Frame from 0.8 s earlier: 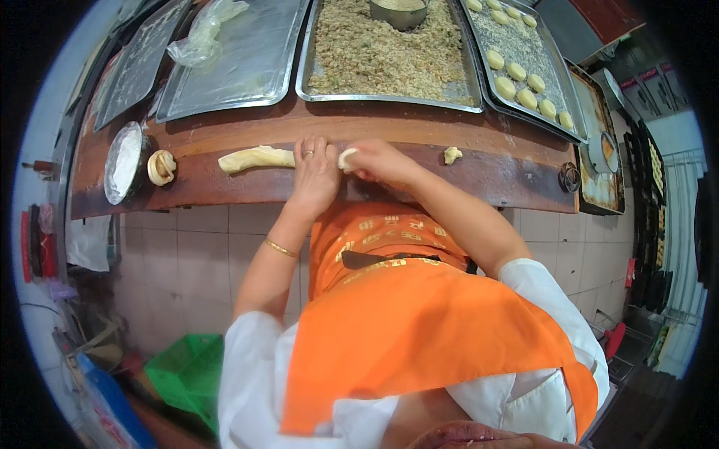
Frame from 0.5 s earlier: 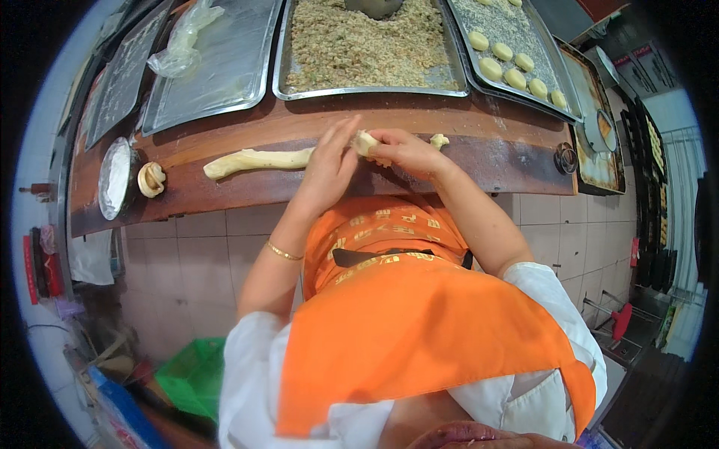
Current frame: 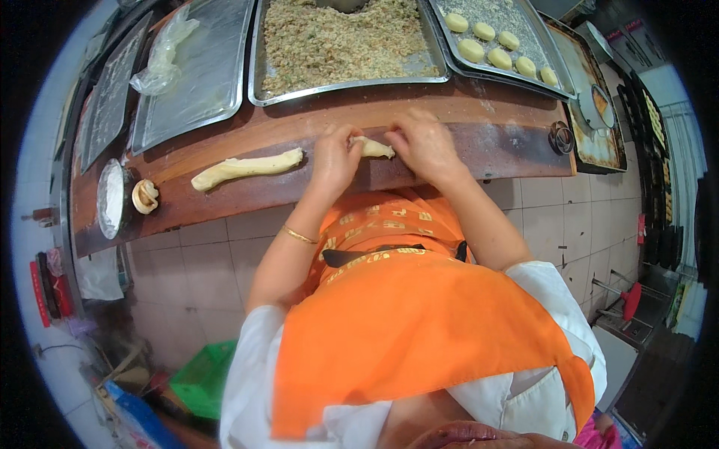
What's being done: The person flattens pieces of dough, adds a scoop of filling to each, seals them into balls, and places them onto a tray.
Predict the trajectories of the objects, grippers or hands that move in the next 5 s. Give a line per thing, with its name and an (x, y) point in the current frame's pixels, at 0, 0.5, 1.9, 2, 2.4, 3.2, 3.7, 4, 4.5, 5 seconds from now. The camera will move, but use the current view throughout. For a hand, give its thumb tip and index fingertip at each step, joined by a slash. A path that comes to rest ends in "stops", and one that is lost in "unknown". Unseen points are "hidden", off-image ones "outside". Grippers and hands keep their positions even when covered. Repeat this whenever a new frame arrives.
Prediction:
long dough log: (248, 166) (248, 166) (316, 145) (309, 153) (277, 156) stops
palm-sized dough piece: (372, 147) (369, 146) (370, 146) (370, 146) (370, 146) (370, 146) (376, 163) (376, 159) (375, 153) (372, 131)
left hand: (358, 141)/(355, 134) (355, 145)/(358, 136) (254, 151)/(241, 132) (262, 179)/(250, 155) (237, 160)/(231, 144) (349, 119)/(354, 108) (406, 132)/(417, 102) (410, 135)/(423, 103) (370, 142)/(377, 123) (357, 125)/(361, 121)
right hand: (394, 140)/(396, 129) (376, 148)/(373, 134) (269, 173)/(257, 145) (284, 189)/(265, 156) (289, 157)/(273, 135) (396, 121)/(395, 115) (446, 128)/(444, 122) (446, 127)/(443, 121) (433, 132)/(433, 125) (381, 75)/(373, 51)

